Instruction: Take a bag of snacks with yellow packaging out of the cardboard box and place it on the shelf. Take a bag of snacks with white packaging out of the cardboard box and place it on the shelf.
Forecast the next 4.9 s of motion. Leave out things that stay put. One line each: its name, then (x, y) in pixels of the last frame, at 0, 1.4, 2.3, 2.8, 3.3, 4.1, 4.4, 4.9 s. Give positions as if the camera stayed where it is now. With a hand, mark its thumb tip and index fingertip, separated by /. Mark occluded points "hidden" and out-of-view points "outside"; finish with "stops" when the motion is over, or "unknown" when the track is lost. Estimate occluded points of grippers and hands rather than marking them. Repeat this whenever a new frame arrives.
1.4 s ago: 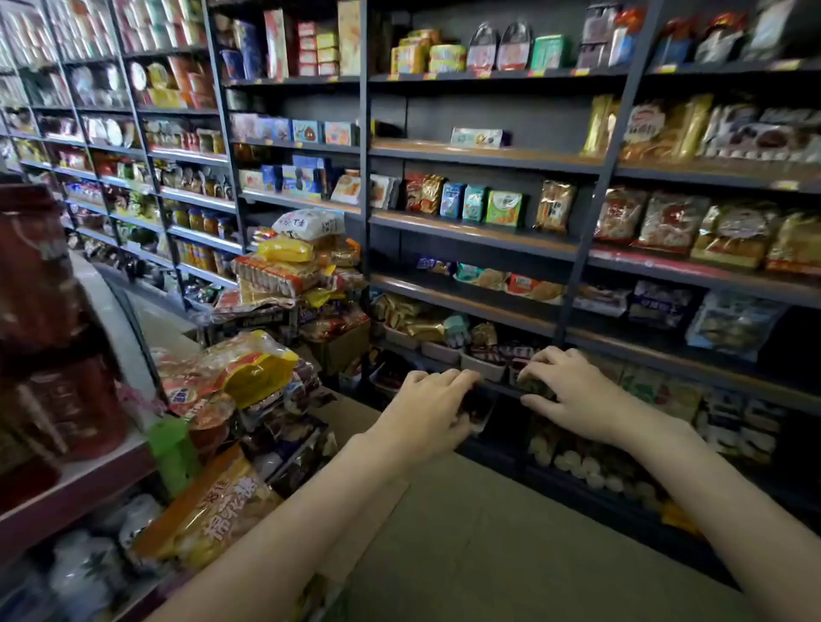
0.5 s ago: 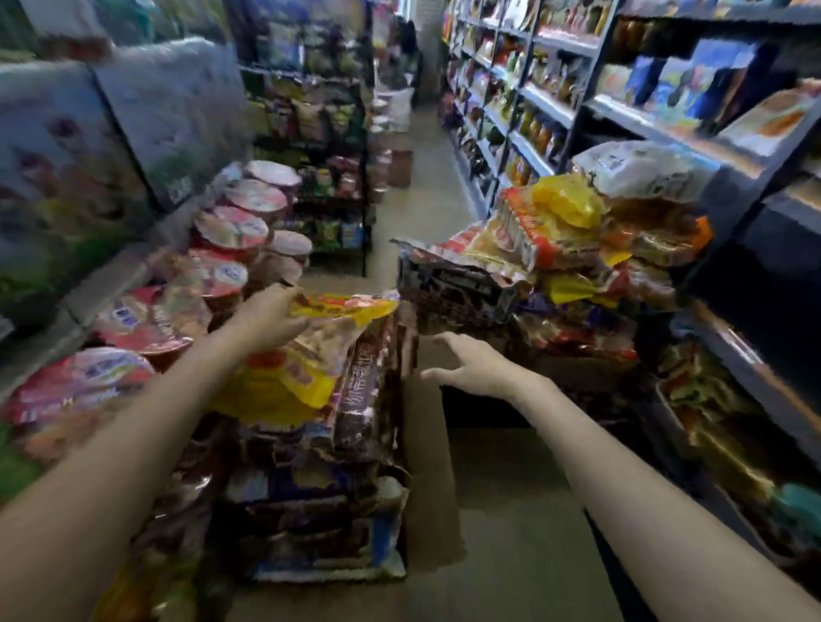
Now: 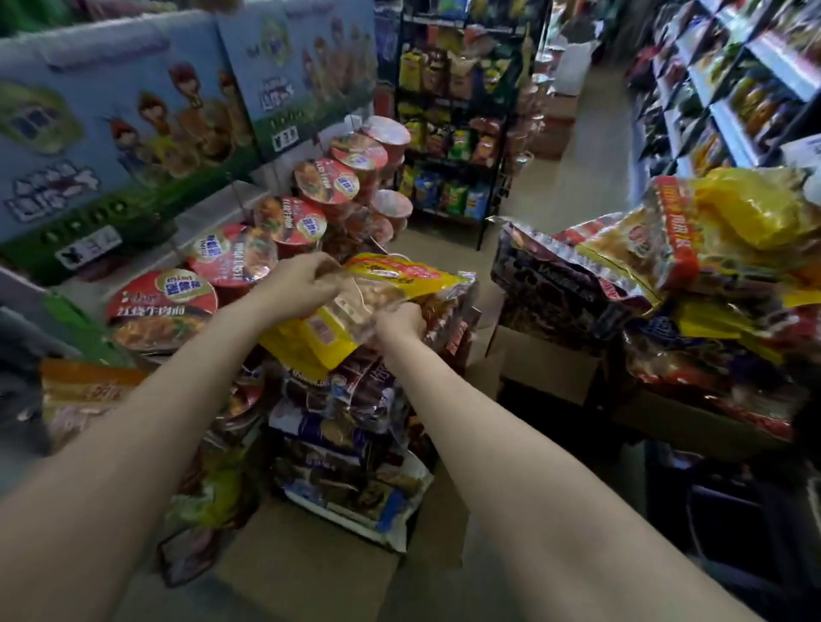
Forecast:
brown and white chocolate pie pack: (375, 369) (375, 369) (375, 369) (375, 369) (375, 369) (375, 369) (375, 369) (382, 334)

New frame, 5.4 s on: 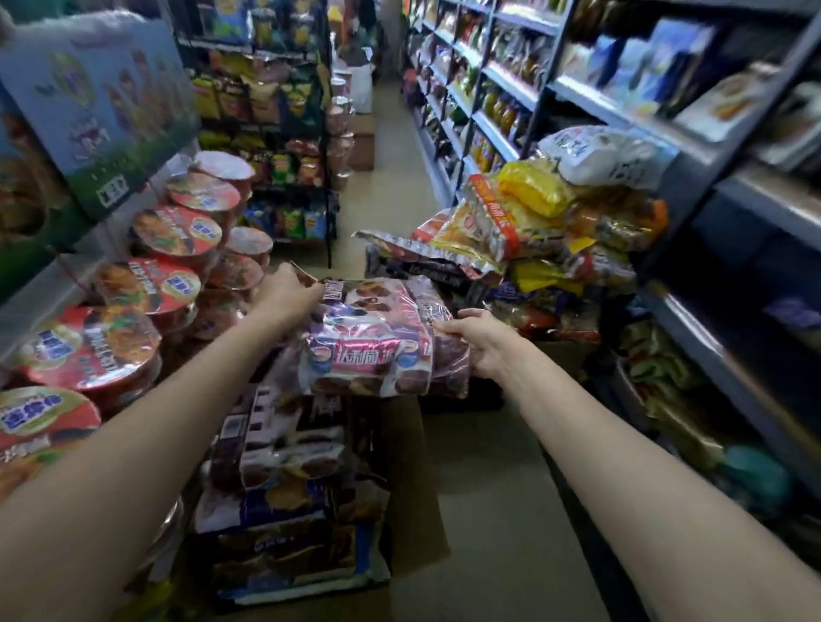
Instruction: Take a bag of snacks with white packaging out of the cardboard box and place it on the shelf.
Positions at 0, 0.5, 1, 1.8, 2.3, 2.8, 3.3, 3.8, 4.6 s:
brown and white chocolate pie pack: (378, 336) outside hidden hidden hidden hidden hidden hidden hidden
left hand: (319, 289)/(302, 286) (765, 210)/(736, 246) unknown
right hand: (434, 333)/(454, 316) outside unknown

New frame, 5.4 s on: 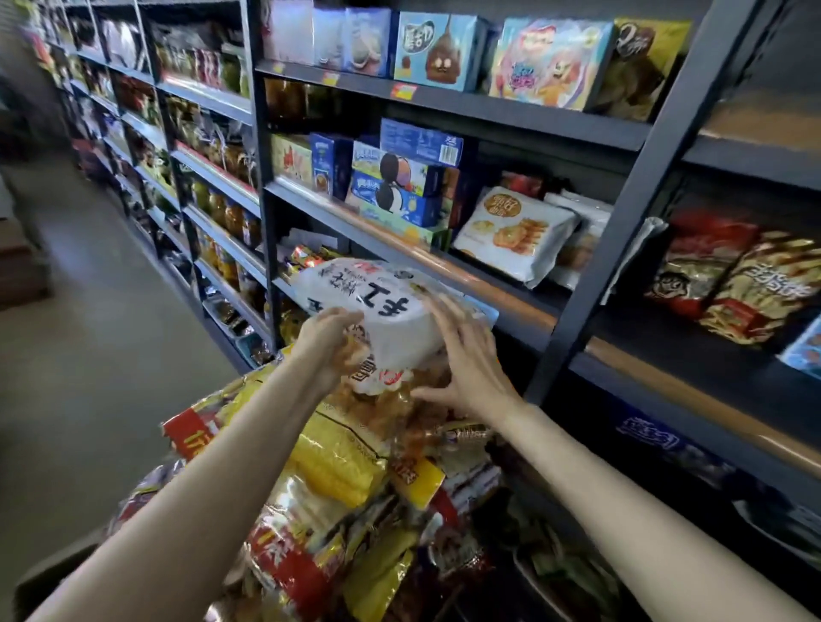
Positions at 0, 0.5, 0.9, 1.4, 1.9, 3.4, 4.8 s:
white bag of baked rolls: (381, 305) (586, 196) hidden hidden hidden hidden hidden
left hand: (369, 315)/(363, 315) (530, 109)/(519, 83) outside unknown
right hand: (405, 389)/(425, 291) (681, 257)/(661, 276) outside unknown

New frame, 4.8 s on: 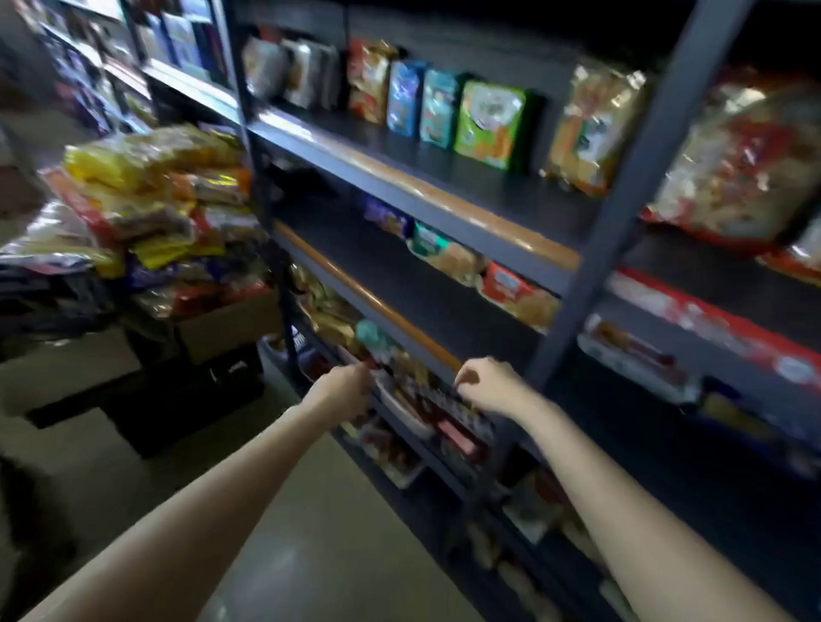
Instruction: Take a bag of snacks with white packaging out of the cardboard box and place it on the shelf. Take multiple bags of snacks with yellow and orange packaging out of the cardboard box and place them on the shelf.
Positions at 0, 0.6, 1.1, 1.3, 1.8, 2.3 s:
yellow bag of soft bread: (151, 154) (151, 154) (171, 169) (160, 165) (190, 80) outside
left hand: (366, 386)/(368, 378) outside (15, 118)/(14, 107) (21, 109)/(7, 97) (47, 50)/outside outside
right hand: (461, 381)/(453, 386) (140, 181)/(161, 176) (96, 145)/(136, 163) (98, 115)/(136, 121) outside outside

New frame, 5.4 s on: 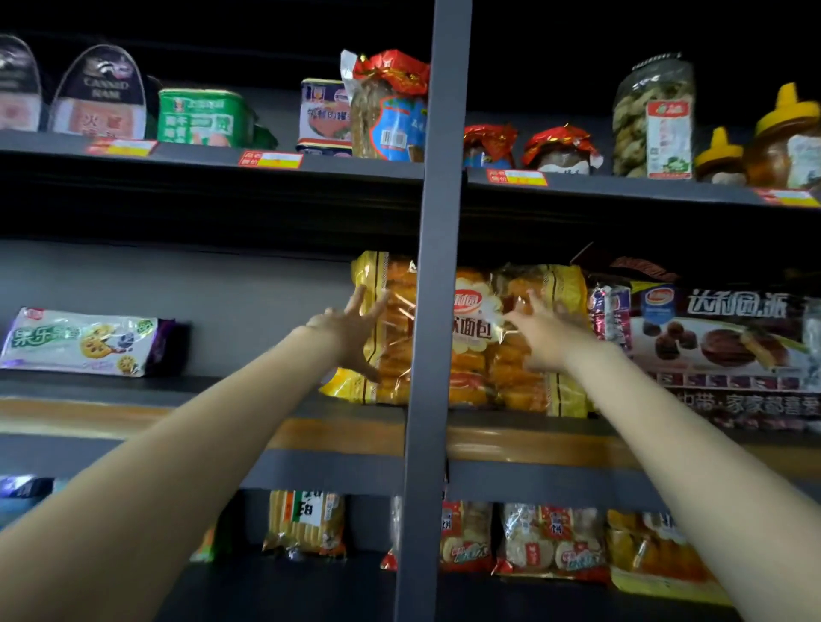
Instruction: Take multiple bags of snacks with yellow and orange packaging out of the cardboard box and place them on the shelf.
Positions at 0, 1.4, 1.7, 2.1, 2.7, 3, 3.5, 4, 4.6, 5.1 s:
yellow bag of soft bread: (462, 336) hidden hidden hidden hidden hidden hidden (424, 333) stops

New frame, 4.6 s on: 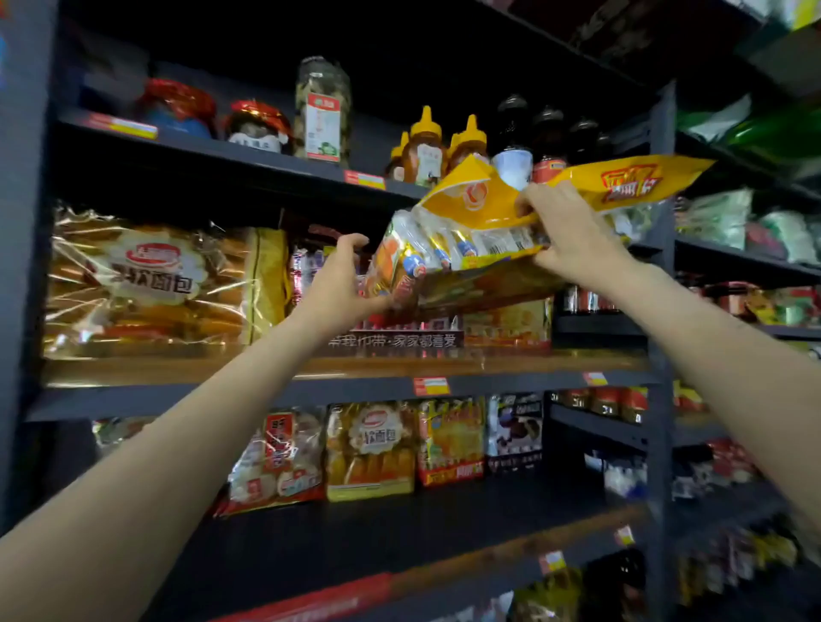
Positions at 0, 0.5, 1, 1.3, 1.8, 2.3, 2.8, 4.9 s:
yellow pie pack with red stripe: (507, 244) (602, 291) (572, 301) (556, 301) (551, 297) hidden hidden hidden
left hand: (399, 297)/(369, 240) (510, 304)/(499, 279) (495, 337)/(504, 318) (485, 337)/(497, 315) (409, 305)/(400, 294) unknown
right hand: (541, 253)/(523, 211) (569, 287)/(565, 267) (558, 318)/(554, 268) (555, 312)/(534, 270) (440, 281)/(425, 258) unknown

